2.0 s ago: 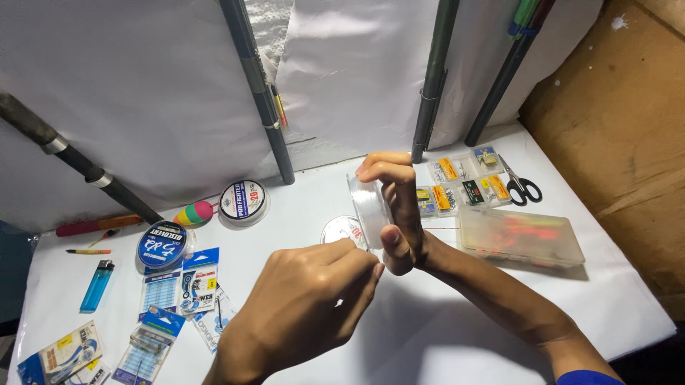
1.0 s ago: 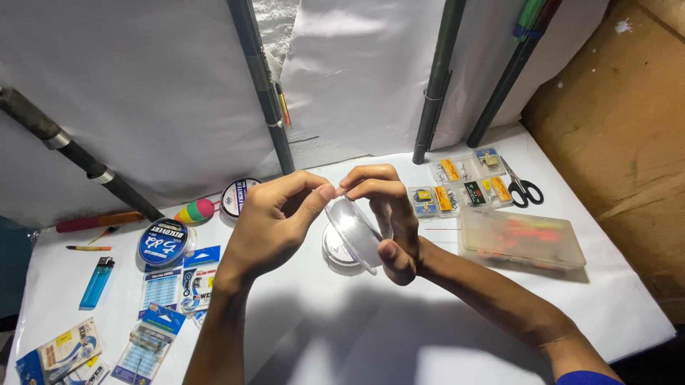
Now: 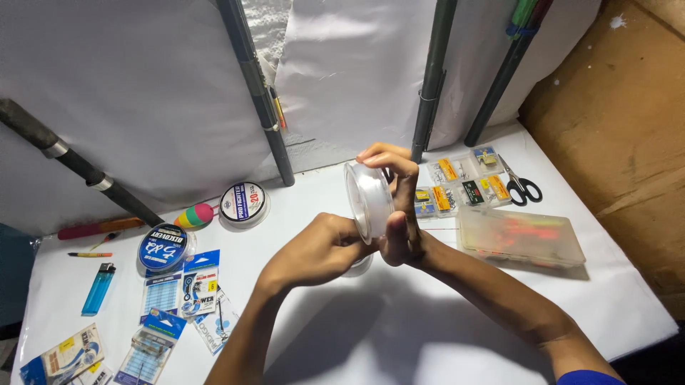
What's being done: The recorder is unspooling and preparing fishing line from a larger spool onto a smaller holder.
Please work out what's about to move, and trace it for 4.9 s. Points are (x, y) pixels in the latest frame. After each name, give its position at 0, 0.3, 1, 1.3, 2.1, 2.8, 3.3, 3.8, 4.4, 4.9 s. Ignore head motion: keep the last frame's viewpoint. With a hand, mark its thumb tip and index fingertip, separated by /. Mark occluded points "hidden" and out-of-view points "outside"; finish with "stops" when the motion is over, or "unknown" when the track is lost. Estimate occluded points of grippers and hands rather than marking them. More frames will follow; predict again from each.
clear fishing line spool with dark blue label: (368, 201) (360, 199) (351, 195) (351, 219) (363, 215) (359, 191) (338, 198) (342, 227) (369, 199) (375, 183)
left hand: (368, 249)/(363, 265) (367, 263)/(358, 275) (342, 235)/(346, 238) (327, 209)/(328, 214) (325, 191)/(337, 203) (378, 270)/(385, 270) (344, 234)/(347, 237) (320, 205)/(322, 205) (324, 209)/(330, 209) (363, 239)/(364, 240)
right hand: (398, 217)/(365, 164) (374, 218)/(353, 157) (347, 214)/(334, 172) (352, 230)/(325, 195) (386, 200)/(336, 180) (372, 189)/(348, 157) (348, 213)/(326, 181) (357, 224)/(319, 195) (404, 167)/(349, 155) (414, 157)/(378, 133)

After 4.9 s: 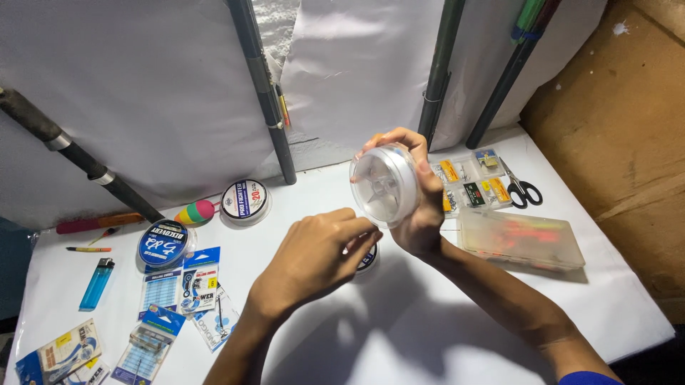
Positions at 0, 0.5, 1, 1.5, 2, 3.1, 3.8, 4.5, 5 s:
clear fishing line spool with dark blue label: (383, 186) (370, 184) (370, 182) (354, 222) (384, 198) (350, 205) (384, 203) (400, 177) (396, 167)
left hand: (370, 241)/(370, 242) (369, 246)/(365, 249) (353, 234)/(352, 238) (324, 202)/(324, 197) (341, 220)/(342, 222) (356, 233)/(353, 234) (327, 206)/(328, 206) (372, 258)/(362, 264) (377, 283)/(360, 292)
right hand: (424, 161)/(387, 136) (376, 185)/(370, 145) (357, 185)/(361, 146) (368, 217)/(335, 190) (424, 164)/(373, 150) (364, 216)/(338, 183) (416, 169)/(361, 167) (438, 133)/(383, 134) (430, 129)/(381, 126)

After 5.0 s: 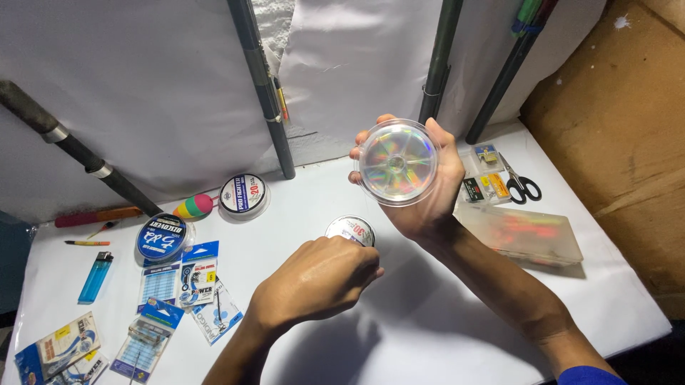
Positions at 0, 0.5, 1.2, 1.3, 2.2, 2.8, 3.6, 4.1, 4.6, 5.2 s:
clear fishing line spool with dark blue label: (398, 161) (374, 174) (351, 192) (352, 192) (373, 208) (380, 179) (349, 190) (340, 195) (343, 203) (346, 214)
left hand: (378, 278)/(360, 287) (391, 270)/(366, 279) (348, 226)/(336, 238) (349, 226)/(339, 238) (328, 193)/(321, 204) (353, 222)/(358, 231) (370, 233)/(362, 247) (354, 221)/(345, 239) (353, 220)/(343, 240) (345, 245)/(335, 255)
right hand: (432, 122)/(383, 119) (381, 171)/(370, 133) (344, 195)/(328, 168) (343, 194)/(329, 171) (392, 182)/(343, 174) (411, 138)/(364, 134) (354, 182)/(335, 156) (340, 191)/(321, 178) (339, 195)/(318, 187) (334, 219)/(315, 203)

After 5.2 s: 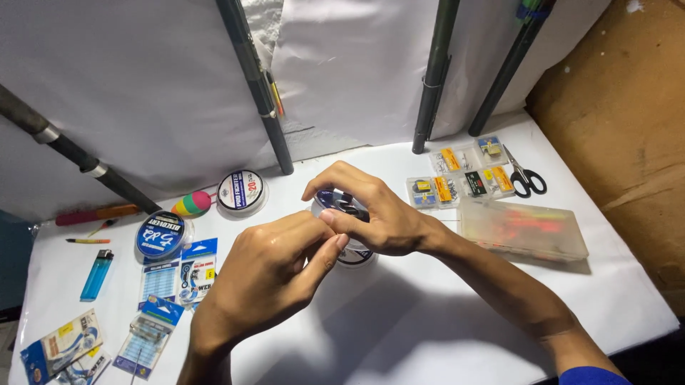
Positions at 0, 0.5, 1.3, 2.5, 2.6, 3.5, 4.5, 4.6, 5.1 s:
clear fishing line spool with dark blue label: (340, 212) (344, 224) (344, 233) (361, 229) (361, 229) (369, 213) (369, 192) (368, 189) (355, 199)
left hand: (339, 244)/(329, 254) (343, 270)/(335, 274) (347, 297)/(331, 300) (301, 226)/(299, 231) (309, 230)/(309, 229) (317, 234)/(320, 235) (383, 277)/(371, 290) (381, 270)/(372, 281) (356, 257)/(349, 256)
right hand: (328, 217)/(308, 200) (335, 240)/(310, 216) (329, 252)/(309, 228) (367, 224)/(323, 207) (367, 224)/(325, 205) (384, 190)/(336, 176) (384, 187)/(361, 146) (377, 192)/(358, 148) (352, 222)/(327, 176)

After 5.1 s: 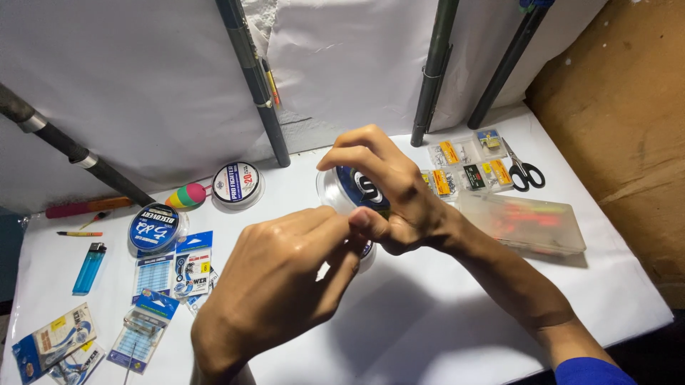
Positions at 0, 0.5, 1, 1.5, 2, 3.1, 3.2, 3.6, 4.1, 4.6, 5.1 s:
clear fishing line spool with dark blue label: (352, 190) (363, 208) (368, 212) (339, 203) (351, 174) (337, 176) (337, 182) (339, 198) (364, 173) (367, 167) (362, 164)
left hand: (353, 250)/(346, 249) (337, 240)/(326, 245) (306, 210)/(299, 216) (309, 211)/(302, 220) (335, 220)/(334, 228) (316, 210)/(311, 220) (305, 202)/(302, 212) (293, 177)/(296, 189) (305, 178)/(307, 188) (326, 202)/(328, 206) (354, 231)/(353, 237)
right hand: (349, 214)/(324, 166) (351, 240)/(324, 196) (365, 227)/(333, 205) (322, 198)/(310, 181) (354, 141)/(318, 138) (316, 185)/(313, 155) (317, 184)/(313, 160) (326, 189)/(312, 174) (372, 127)/(329, 132) (383, 118)/(336, 125) (382, 119)/(341, 117)

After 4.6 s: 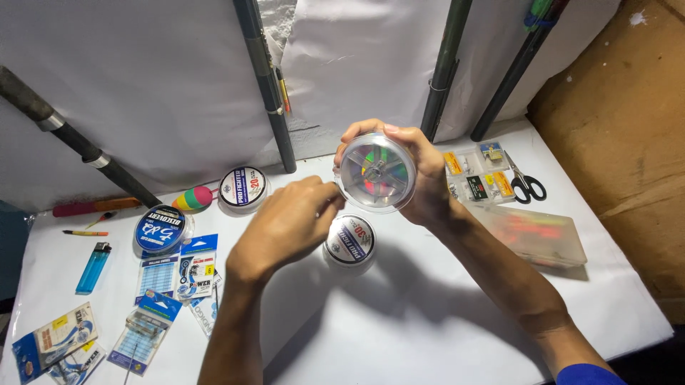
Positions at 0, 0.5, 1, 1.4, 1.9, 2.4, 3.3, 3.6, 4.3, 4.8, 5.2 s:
clear fishing line spool with dark blue label: (376, 173) (371, 170) (354, 176) (347, 194) (364, 184) (369, 175) (351, 175) (349, 186) (359, 210) (387, 173) (397, 154)
left hand: (335, 206)/(336, 210) (362, 234)/(360, 240) (362, 230)/(364, 229) (318, 184)/(317, 187) (319, 177)/(324, 184) (354, 222)/(357, 225) (353, 214)/(356, 221) (340, 194)/(333, 203) (311, 179)/(311, 186) (333, 182)/(329, 187) (366, 201)/(357, 198)
right hand: (392, 127)/(347, 133) (391, 128)/(352, 126) (347, 165)/(330, 144) (338, 186)/(321, 177) (367, 158)/(334, 147) (377, 151)/(344, 131) (340, 175)/(330, 146) (347, 181)/(331, 161) (356, 212)/(329, 196) (408, 142)/(360, 140) (422, 113)/(377, 113)

